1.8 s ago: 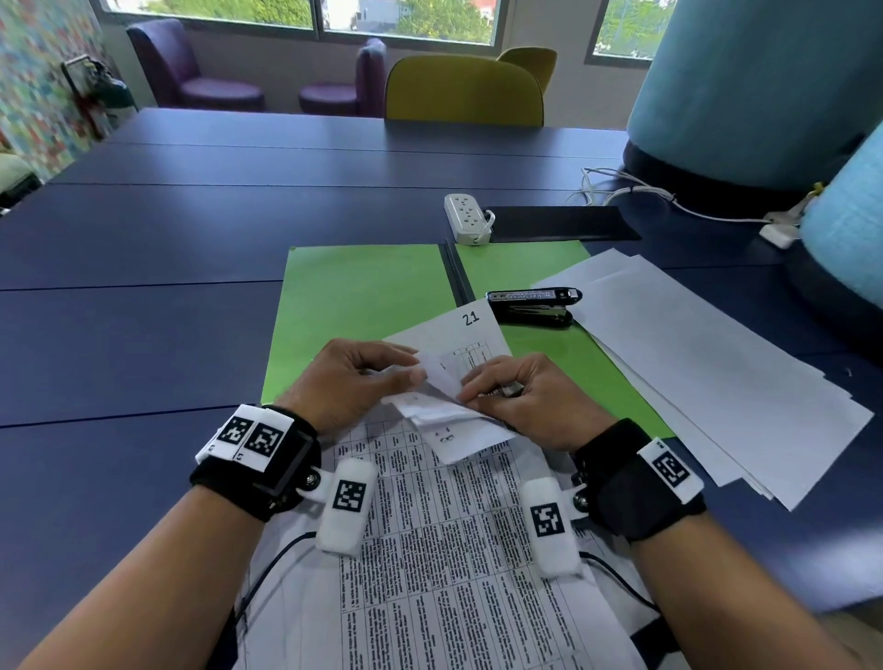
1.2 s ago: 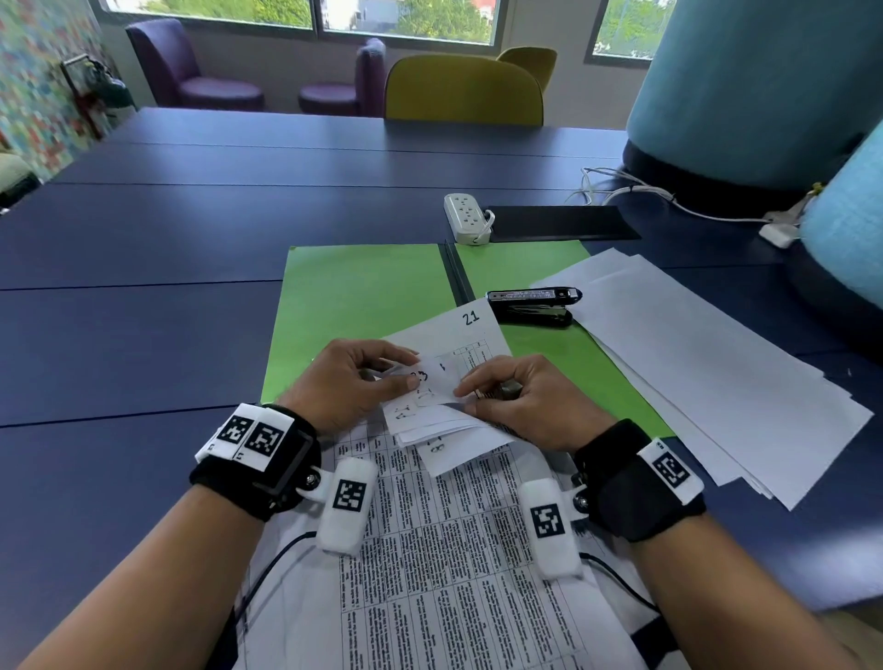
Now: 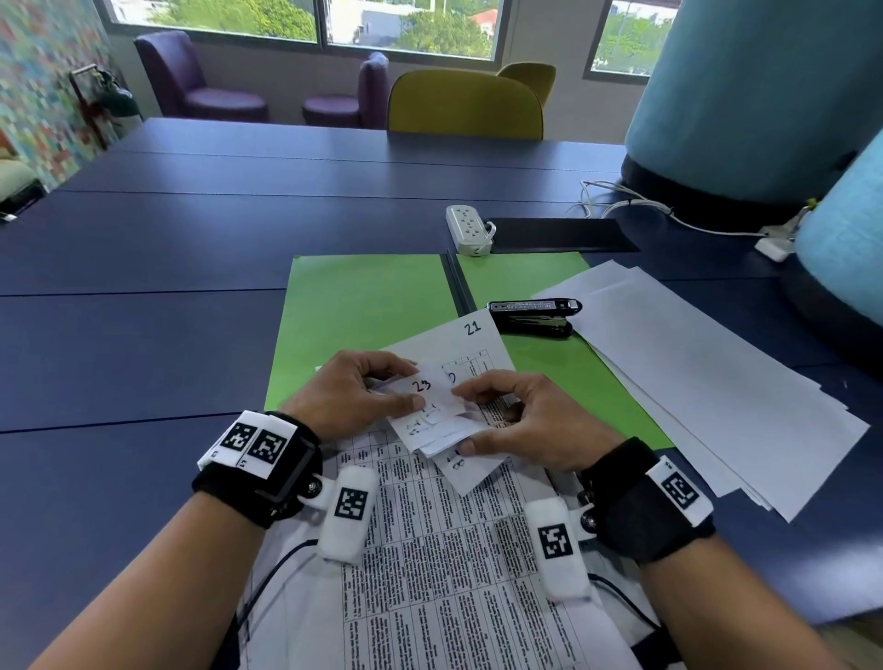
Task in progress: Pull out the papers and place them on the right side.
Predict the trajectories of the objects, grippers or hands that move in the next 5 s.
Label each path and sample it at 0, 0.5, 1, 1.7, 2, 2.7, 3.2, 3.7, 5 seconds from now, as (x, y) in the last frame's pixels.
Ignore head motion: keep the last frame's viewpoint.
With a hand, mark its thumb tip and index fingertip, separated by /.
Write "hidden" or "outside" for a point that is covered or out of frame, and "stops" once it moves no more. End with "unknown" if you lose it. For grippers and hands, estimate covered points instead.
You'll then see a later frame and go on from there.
black stapler: (533, 318) (533, 318) (533, 318) (511, 297) (512, 293) (507, 298) stops
stack of numbered printed papers: (439, 525) (437, 524) (439, 524) (442, 513) (451, 507) (439, 518) (438, 520) stops
left hand: (421, 401)/(420, 377) (412, 410)/(417, 398) (416, 407)/(421, 394) (415, 404)/(416, 394) (418, 405)/(420, 396) (421, 389)/(423, 392) (419, 385)/(422, 393) (418, 403)/(415, 374) (419, 405)/(420, 366)
right hand: (463, 450)/(454, 395) (460, 449)/(446, 417) (455, 448)/(443, 414) (505, 312)/(503, 305) (505, 325)/(490, 299) (464, 443)/(447, 387) (470, 426)/(470, 420) (456, 439)/(471, 446) (441, 432)/(439, 380)

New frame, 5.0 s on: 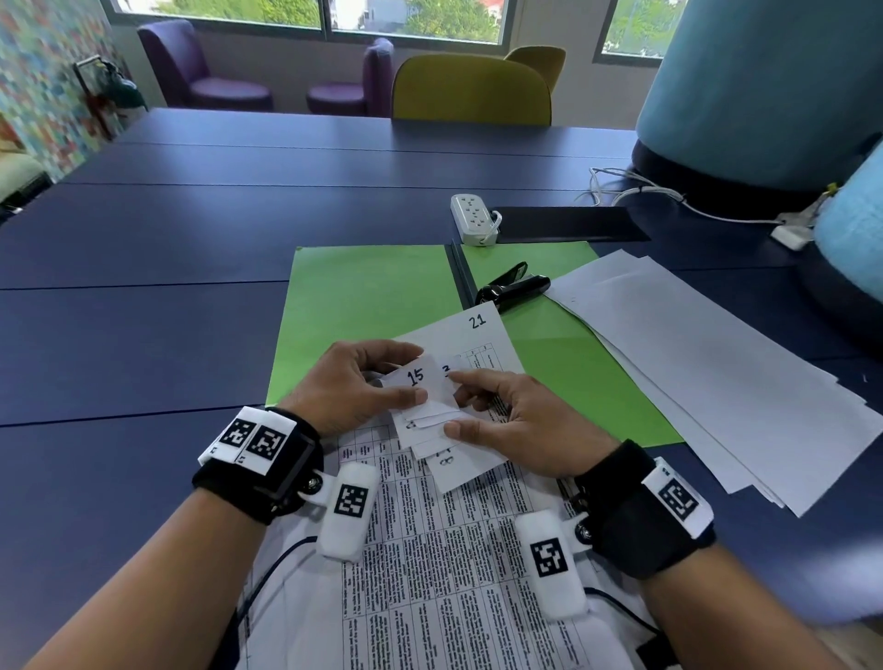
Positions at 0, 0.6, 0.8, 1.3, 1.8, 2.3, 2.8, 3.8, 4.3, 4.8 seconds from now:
left hand: (422, 399)/(423, 359) (423, 390)/(429, 355) (425, 373)/(424, 383) (419, 387)/(422, 367) (414, 338)/(420, 369) (422, 382)/(414, 389) (418, 374)/(410, 390) (416, 380)/(411, 387) (413, 381)/(420, 361) (413, 381)/(426, 365)
right hand: (444, 426)/(443, 373) (444, 427)/(444, 376) (443, 426)/(443, 376) (446, 421)/(440, 386) (445, 423)/(440, 425) (445, 425)/(434, 408) (442, 418)/(446, 422) (456, 404)/(464, 377) (466, 396)/(473, 373) (464, 400)/(468, 375)

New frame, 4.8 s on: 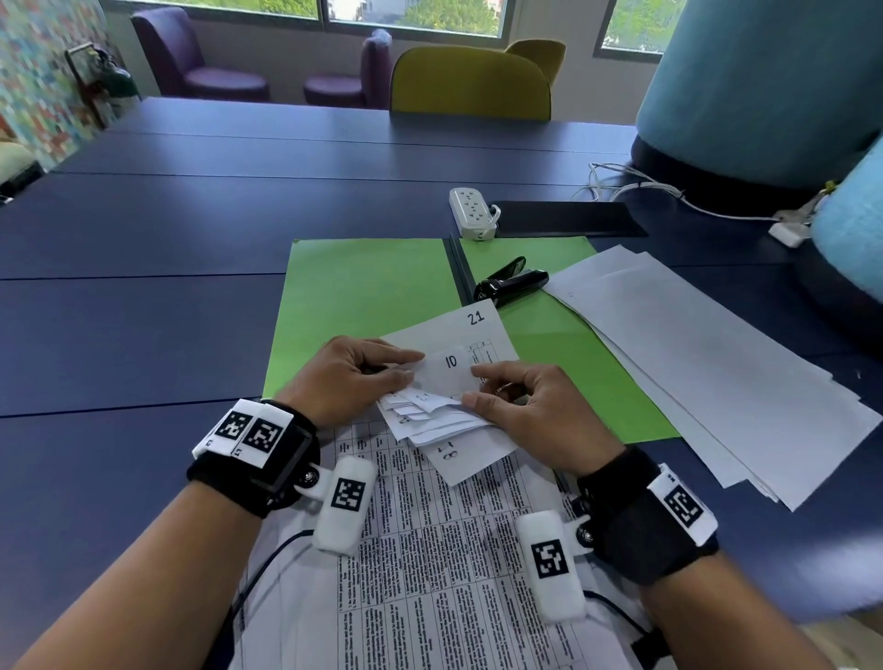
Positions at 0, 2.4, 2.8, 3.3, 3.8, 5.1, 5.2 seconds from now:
single printed paper sheet: hidden (717, 191) (714, 341) (705, 362) stops
left hand: (411, 374)/(425, 359) (405, 375)/(407, 384) (403, 374)/(406, 383) (420, 353)/(399, 387) (417, 343)/(381, 381) (421, 352)/(403, 390) (421, 350)/(403, 391)
right hand: (462, 393)/(466, 369) (821, 96)/(806, 132) (596, 335)/(619, 343) (493, 406)/(494, 381) (521, 351)/(501, 388) (489, 386)/(491, 365) (490, 388)/(489, 368)

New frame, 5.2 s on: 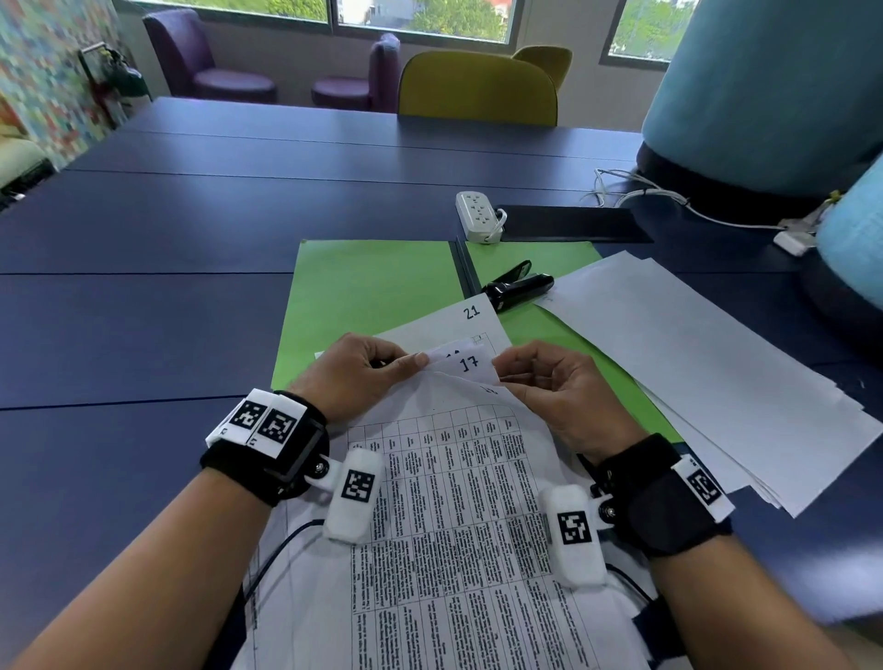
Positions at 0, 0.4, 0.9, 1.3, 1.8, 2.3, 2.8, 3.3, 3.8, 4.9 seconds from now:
left hand: (427, 352)/(409, 392) (427, 352)/(410, 391) (427, 360)/(418, 379) (424, 353)/(413, 383) (429, 361)/(419, 379) stops
right hand: (496, 391)/(495, 370) (498, 389)/(496, 371) (488, 395)/(491, 373) (492, 368)/(486, 385) (492, 392)/(494, 367) (490, 383)/(483, 388) (480, 394)/(474, 397) (482, 395)/(475, 370) (478, 401)/(468, 395) (471, 404)/(457, 394)

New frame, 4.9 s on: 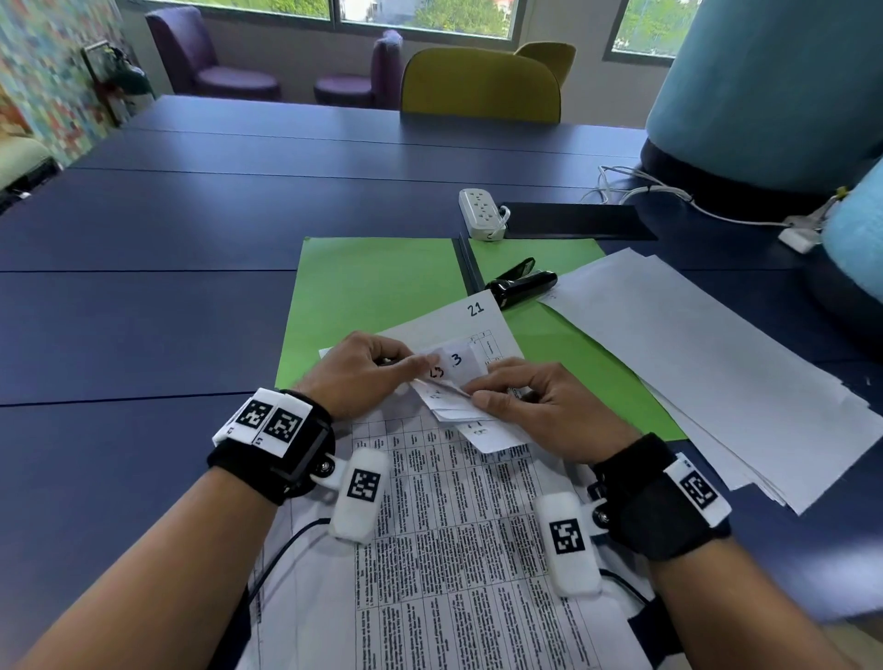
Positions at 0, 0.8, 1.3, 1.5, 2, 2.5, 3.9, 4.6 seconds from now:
left hand: (443, 354)/(429, 379) (431, 381)/(429, 379) (431, 382)/(427, 382) (444, 377)/(431, 381) (441, 358)/(433, 378) (437, 363)/(430, 377) (430, 373)/(428, 378) (443, 361)/(431, 378)
right hand: (475, 400)/(461, 390) (467, 405)/(451, 383) (472, 406)/(456, 384) (467, 406)/(450, 391) (466, 404)/(450, 386) (464, 405)/(446, 371) (460, 407)/(445, 383) (462, 406)/(446, 380)

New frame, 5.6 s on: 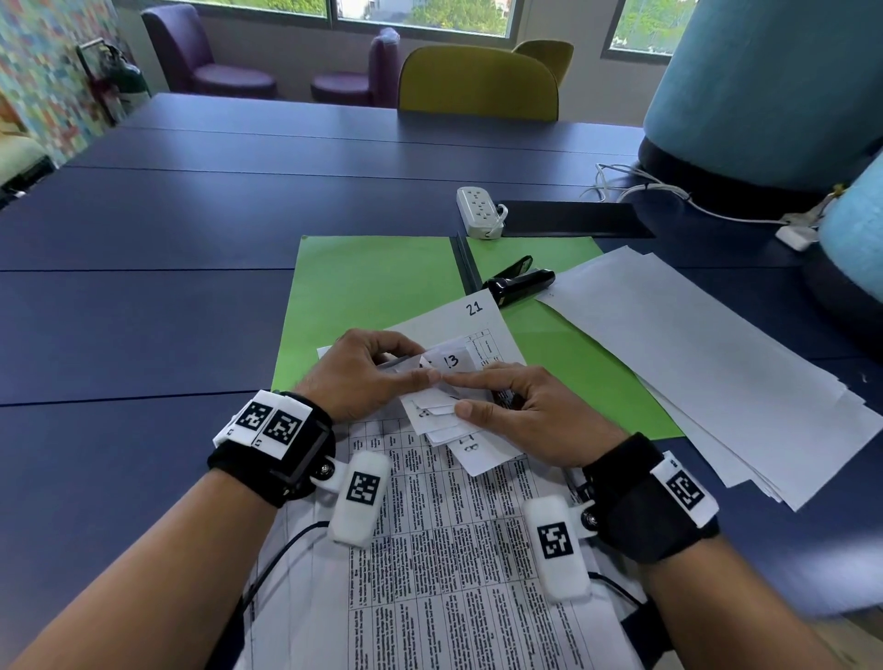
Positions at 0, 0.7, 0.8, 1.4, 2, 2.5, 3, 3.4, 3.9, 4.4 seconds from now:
left hand: (438, 372)/(432, 363) (435, 381)/(434, 357) (438, 385)/(429, 359) (433, 381)/(440, 351) (437, 385)/(438, 351) (433, 391)/(439, 354) (437, 382)/(413, 389) (432, 385)/(433, 361) (433, 347)/(416, 387) (429, 358)/(425, 383)
right hand: (456, 406)/(439, 376) (450, 407)/(436, 376) (449, 407)/(435, 380) (457, 403)/(449, 375) (456, 406)/(451, 367) (454, 404)/(451, 363) (465, 392)/(451, 386) (477, 381)/(476, 363) (472, 372)/(478, 416) (474, 375)/(467, 393)

